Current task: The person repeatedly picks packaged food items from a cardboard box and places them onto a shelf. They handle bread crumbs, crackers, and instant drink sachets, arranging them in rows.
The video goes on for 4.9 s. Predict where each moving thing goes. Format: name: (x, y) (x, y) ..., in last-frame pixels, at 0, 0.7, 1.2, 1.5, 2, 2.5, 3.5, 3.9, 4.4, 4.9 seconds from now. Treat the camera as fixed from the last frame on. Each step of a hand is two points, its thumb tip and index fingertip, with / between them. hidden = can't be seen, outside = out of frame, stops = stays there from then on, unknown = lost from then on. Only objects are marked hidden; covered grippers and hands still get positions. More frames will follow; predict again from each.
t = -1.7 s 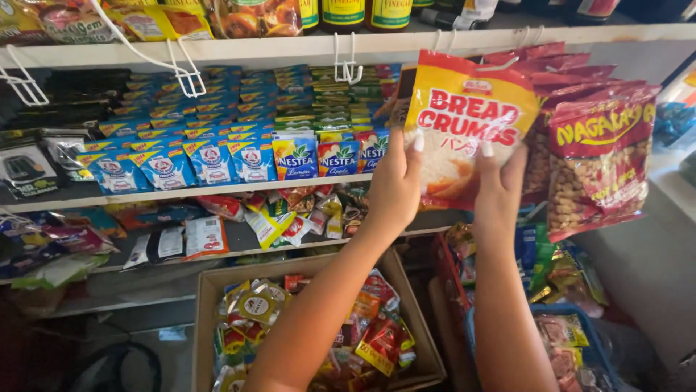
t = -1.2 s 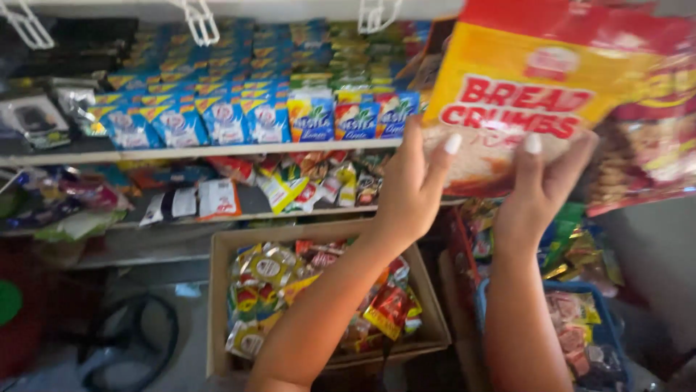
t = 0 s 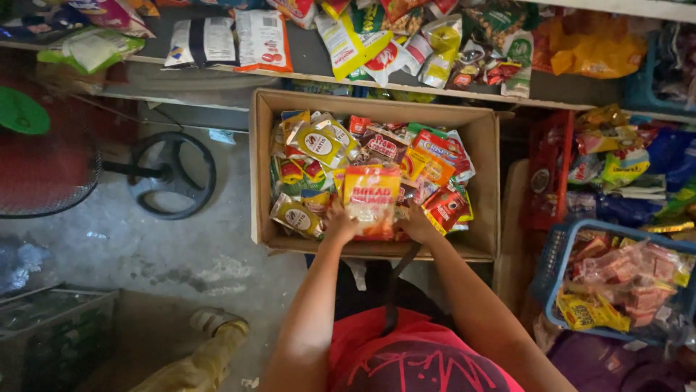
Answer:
yellow and red bread crumbs packet: (371, 201) (400, 199) stops
brown prawn crackers packet: hidden hidden hidden hidden hidden hidden outside (423, 175) (365, 195) (369, 206)
left hand: (360, 216)/(342, 194) (448, 188)/(446, 164) (678, 49)/outside outside outside outside outside (410, 194)/(396, 163) (361, 208)/(333, 183) (428, 140)/(417, 109)
right hand: (396, 220)/(398, 199) (443, 257)/(440, 256) (591, 144)/(609, 121) outside outside outside outside (430, 191)/(440, 165) (393, 218)/(396, 190) (547, 111)/(564, 94)

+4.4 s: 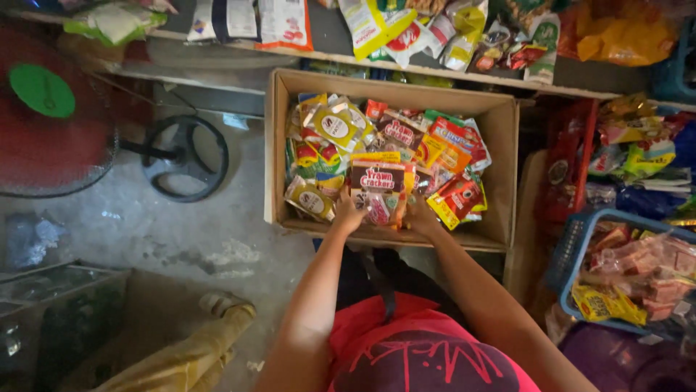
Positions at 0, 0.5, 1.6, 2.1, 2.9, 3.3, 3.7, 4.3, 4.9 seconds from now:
orange prawn crackers packet: hidden hidden outside outside outside (591, 146) (412, 171) (345, 193) (345, 193)
white wire display hook: hidden hidden hidden hidden hidden outside (365, 91) (400, 130) outside
left hand: (373, 206)/(345, 179) (445, 139)/(435, 106) outside outside outside outside (317, 24)/(320, 17) (357, 71)/(365, 65) outside
right hand: (404, 217)/(408, 189) (572, 111)/(591, 94) outside outside outside (645, 157)/(640, 156) (441, 174)/(445, 165) (410, 183)/(413, 144) outside

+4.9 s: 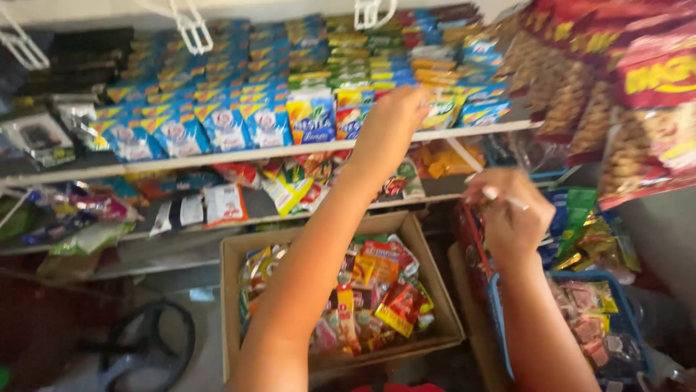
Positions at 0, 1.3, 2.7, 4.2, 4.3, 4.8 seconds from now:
white wire display hook: (468, 158) (302, 11) (264, 55) stops
red Nagaraya cracker nuts packet: (656, 120) (656, 120) (644, 117) (588, 169) (534, 176) (390, 242)
left hand: (427, 114)/(422, 115) (295, 34)/(296, 18) (637, 177)/(585, 133) (549, 202)/(529, 164) (500, 202)/(486, 168) (373, 246)/(366, 241)
right hand: (486, 177)/(474, 184) outside/(442, 8) outside/(695, 149) (659, 208)/(631, 210) (585, 207)/(566, 208) (416, 246)/(412, 239)

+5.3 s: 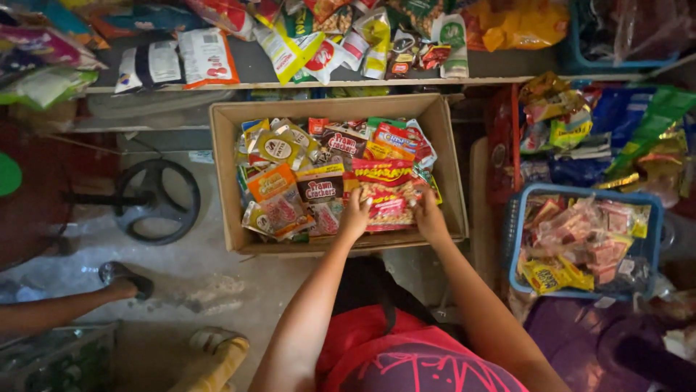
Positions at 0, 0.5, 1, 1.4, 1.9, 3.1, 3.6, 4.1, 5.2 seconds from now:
red Nagaraya cracker nuts packet: (383, 195) (400, 223) (400, 223) (400, 223) (400, 223) (400, 223) (400, 223) hidden hidden
red Nagaraya cracker nuts packet: hidden hidden hidden hidden hidden (482, 129) (395, 179) (382, 210) (382, 210)
left hand: (371, 197)/(363, 184) (371, 188)/(363, 164) (615, 100)/(634, 40) outside outside (440, 134)/(432, 120) (379, 187)/(368, 171) (372, 194)/(365, 169) outside
right hand: (413, 204)/(415, 187) (434, 211)/(443, 199) outside outside outside (490, 139)/(496, 136) (406, 194)/(417, 186) (416, 206)/(421, 197) outside

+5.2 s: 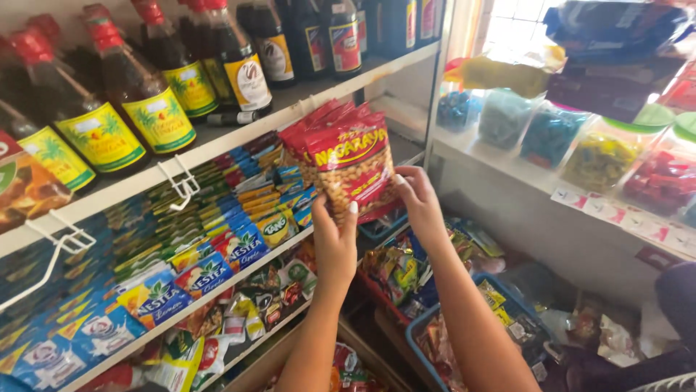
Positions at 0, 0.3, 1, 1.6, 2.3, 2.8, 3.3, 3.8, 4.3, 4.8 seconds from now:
red Nagaraya cracker nuts packet: (355, 172) (348, 173) (365, 200) (333, 356) outside outside stops
red Nagaraya cracker nuts packet: hidden hidden (335, 159) (335, 159) (335, 159) (335, 159) (335, 159) (350, 165) (360, 173) (398, 172)
left hand: (353, 204)/(330, 188) (348, 198)/(330, 186) (353, 242)/(337, 222) (315, 382)/(297, 367) outside (283, 382)/(273, 376) (327, 244)/(316, 227) (353, 195)/(330, 177) (363, 181)/(338, 173) (405, 206)/(370, 178)
right hand: (399, 178)/(394, 172) (392, 171)/(384, 173) (416, 212)/(411, 200) (338, 358)/(340, 338) outside (330, 352)/(327, 343) (402, 212)/(401, 200) (397, 166)/(402, 151) (397, 156)/(384, 161) (440, 158)/(425, 162)

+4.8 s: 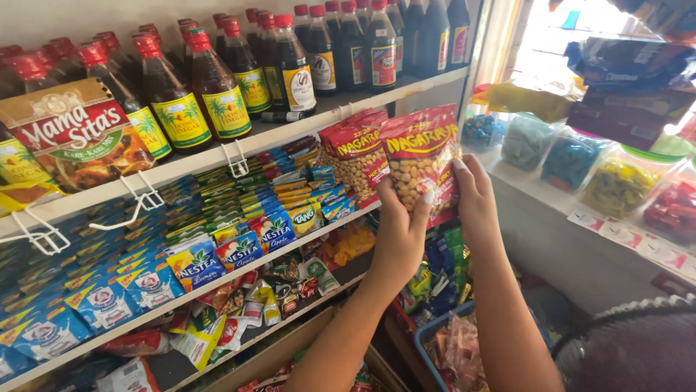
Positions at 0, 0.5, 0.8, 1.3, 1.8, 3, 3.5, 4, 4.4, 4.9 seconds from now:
red Nagaraya cracker nuts packet: (423, 166) (379, 232) (333, 288) outside outside hidden hidden hidden hidden hidden
red Nagaraya cracker nuts packet: (361, 161) (361, 161) (361, 161) (361, 161) (361, 161) (381, 164) (384, 167) (397, 171) (431, 171) (379, 239)
left hand: (426, 195)/(399, 173) (373, 245)/(355, 226) (324, 300)/(316, 288) outside outside (383, 184)/(359, 170) (384, 170)/(371, 166) (399, 176)/(383, 170) (422, 197)/(407, 177) (363, 250)/(355, 241)
right hand: (460, 162)/(446, 166) (414, 221)/(416, 230) (359, 281)/(362, 282) outside (334, 388)/(334, 374) (410, 156)/(414, 149) (412, 156)/(406, 159) (431, 154)/(424, 159) (466, 171)/(457, 168) (407, 236)/(407, 233)

